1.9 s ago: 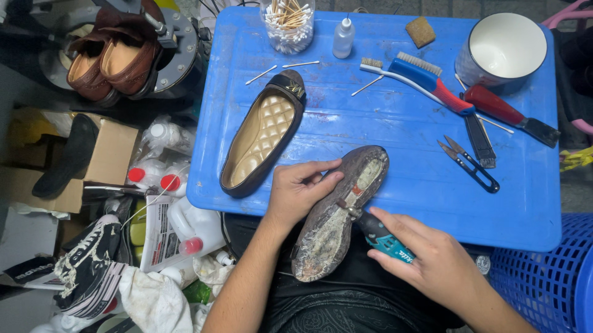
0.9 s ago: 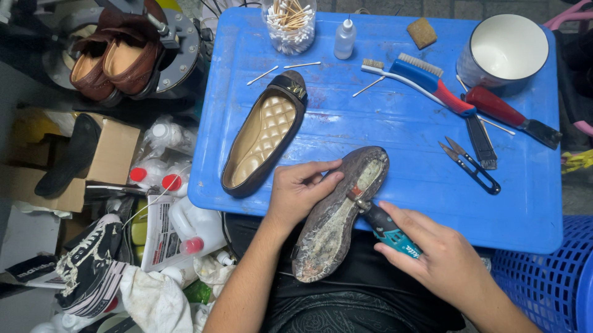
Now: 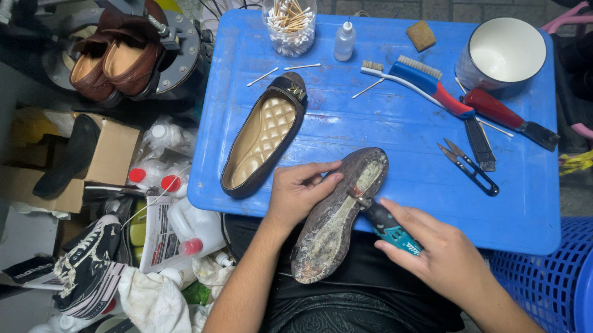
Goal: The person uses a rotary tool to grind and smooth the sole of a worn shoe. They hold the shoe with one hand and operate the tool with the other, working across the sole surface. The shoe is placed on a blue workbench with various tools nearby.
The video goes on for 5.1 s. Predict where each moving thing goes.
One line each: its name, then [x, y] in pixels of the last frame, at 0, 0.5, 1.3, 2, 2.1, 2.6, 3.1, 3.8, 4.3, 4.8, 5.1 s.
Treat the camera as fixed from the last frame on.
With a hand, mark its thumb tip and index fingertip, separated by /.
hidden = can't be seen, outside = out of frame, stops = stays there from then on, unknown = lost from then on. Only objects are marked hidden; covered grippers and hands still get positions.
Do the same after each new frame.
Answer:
teal and black rotary tool: [406, 242] [409, 237] [410, 238] [410, 236] [408, 243] [408, 241] [405, 245] [405, 244] [400, 250] stops
right hand: [381, 248]/[382, 200] [384, 244]/[388, 194] [382, 243]/[384, 192] [387, 241]/[389, 193] [383, 248]/[383, 199] [382, 247]/[384, 198] [379, 251]/[377, 199] [378, 250]/[381, 201] [375, 257]/[371, 203] [374, 257]/[372, 206] [372, 260]/[371, 209]

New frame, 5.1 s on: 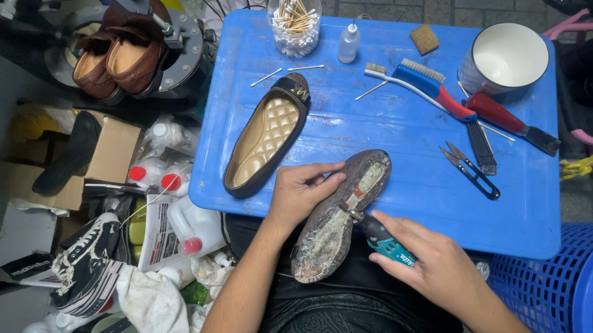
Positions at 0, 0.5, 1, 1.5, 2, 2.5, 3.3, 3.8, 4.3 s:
teal and black rotary tool: [400, 254] [404, 248] [398, 253] [412, 237] [409, 241] stops
right hand: [374, 261]/[373, 210] [378, 255]/[380, 206] [373, 259]/[373, 210] [386, 243]/[391, 194] [383, 247]/[384, 198] [384, 247]/[384, 195] [381, 251]/[383, 200] [379, 250]/[381, 200] [384, 248]/[386, 196]

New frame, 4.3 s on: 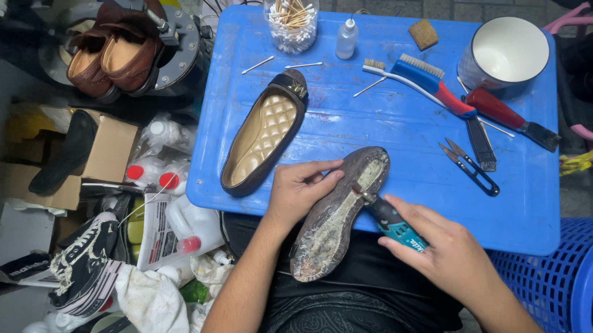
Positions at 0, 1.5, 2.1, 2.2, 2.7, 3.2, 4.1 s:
worn brown shoe with stripped sole: [338, 214] [339, 210] [349, 203] stops
teal and black rotary tool: [410, 239] [392, 258] [413, 243] [409, 244] [406, 244] stops
left hand: [340, 176]/[340, 158] [339, 172]/[326, 147] [342, 164]/[339, 160] stops
right hand: [384, 246]/[386, 194] [366, 264]/[368, 213] [389, 252]/[387, 204] [384, 252]/[383, 205] [380, 255]/[377, 205] stops

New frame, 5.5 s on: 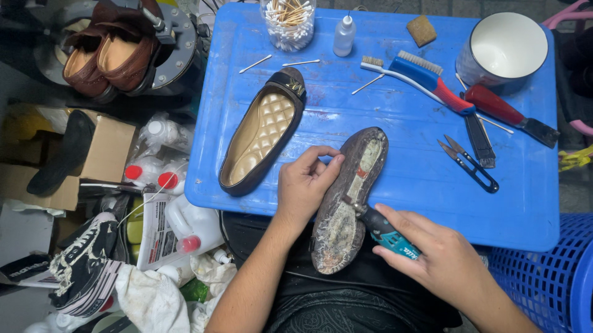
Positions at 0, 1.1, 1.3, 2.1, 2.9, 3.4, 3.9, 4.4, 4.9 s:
teal and black rotary tool: [404, 246] [402, 245] [400, 248] [402, 245] [403, 241] [396, 252] [400, 248] [393, 255] [416, 237]
left hand: [340, 161]/[337, 157] [340, 161]/[336, 157] [340, 161]/[337, 157] [339, 161]/[337, 157] [341, 161]/[338, 157] [341, 160]/[338, 156] [341, 160]/[338, 156] [341, 159]/[338, 155] [342, 149]/[341, 149]
right hand: [379, 254]/[376, 202] [377, 253]/[375, 204] [374, 257]/[372, 206] [376, 251]/[377, 201] [376, 245]/[377, 195] [372, 260]/[367, 207] [378, 255]/[377, 205] [370, 265]/[366, 214] [398, 256]/[397, 205]

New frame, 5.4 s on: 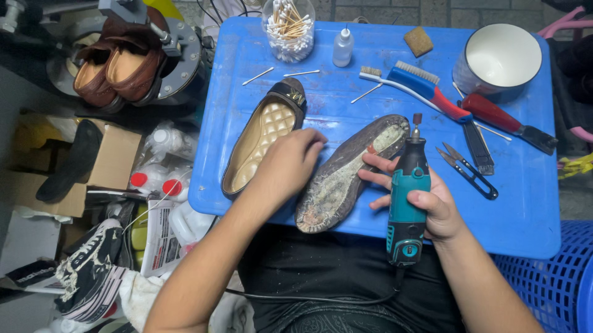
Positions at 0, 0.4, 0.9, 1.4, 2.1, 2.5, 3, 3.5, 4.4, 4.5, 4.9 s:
worn brown shoe with stripped sole: [349, 173] [349, 173] [349, 173] [349, 173] [349, 173] [358, 168] [364, 168] stops
teal and black rotary tool: [409, 199] [404, 200] [404, 200] [403, 203] [404, 205] [404, 214] [399, 234] [400, 236] [390, 238] [395, 233] [393, 233]
left hand: [322, 143]/[322, 140] [265, 270]/[256, 277] [220, 255]/[217, 254] [231, 252]/[226, 245] [302, 264]/[289, 222] [343, 225]/[314, 161] [352, 225]/[318, 161] [349, 227]/[320, 167] stops
right hand: [411, 193]/[386, 163] [405, 192]/[381, 162] [406, 194]/[382, 161] [405, 195]/[383, 162] [406, 201]/[383, 168] [401, 208]/[388, 179] [381, 239]/[387, 201] [380, 242]/[391, 198] [367, 243]/[378, 199] [374, 238]/[389, 195] [372, 239]/[382, 197]

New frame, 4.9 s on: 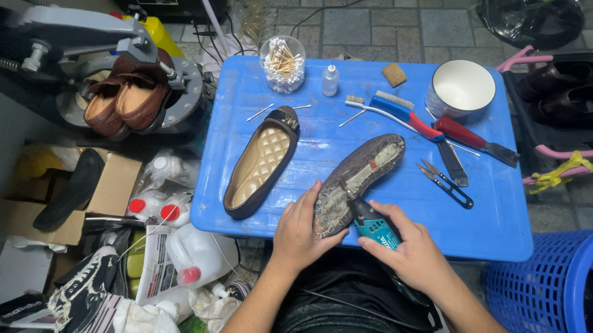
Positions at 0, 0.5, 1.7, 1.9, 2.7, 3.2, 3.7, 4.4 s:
worn brown shoe with stripped sole: [356, 182] [355, 181] [357, 183] [357, 181] [342, 174] [318, 169] [310, 172] [314, 161]
teal and black rotary tool: [383, 237] [381, 235] [402, 216] [410, 190] [405, 205] [381, 192] stops
left hand: [345, 234]/[316, 180] [346, 233]/[315, 179] [348, 230]/[319, 179] [391, 264]/[382, 231] [341, 217]/[326, 170] [327, 218]/[314, 184] [244, 318]/[247, 329] [319, 201]/[312, 177]
right hand: [364, 243]/[371, 206] [361, 241]/[370, 203] [399, 201]/[408, 176] [418, 173]/[424, 156] [406, 182]/[416, 170] [365, 182]/[394, 151] [365, 187]/[400, 147] [369, 196]/[401, 153]

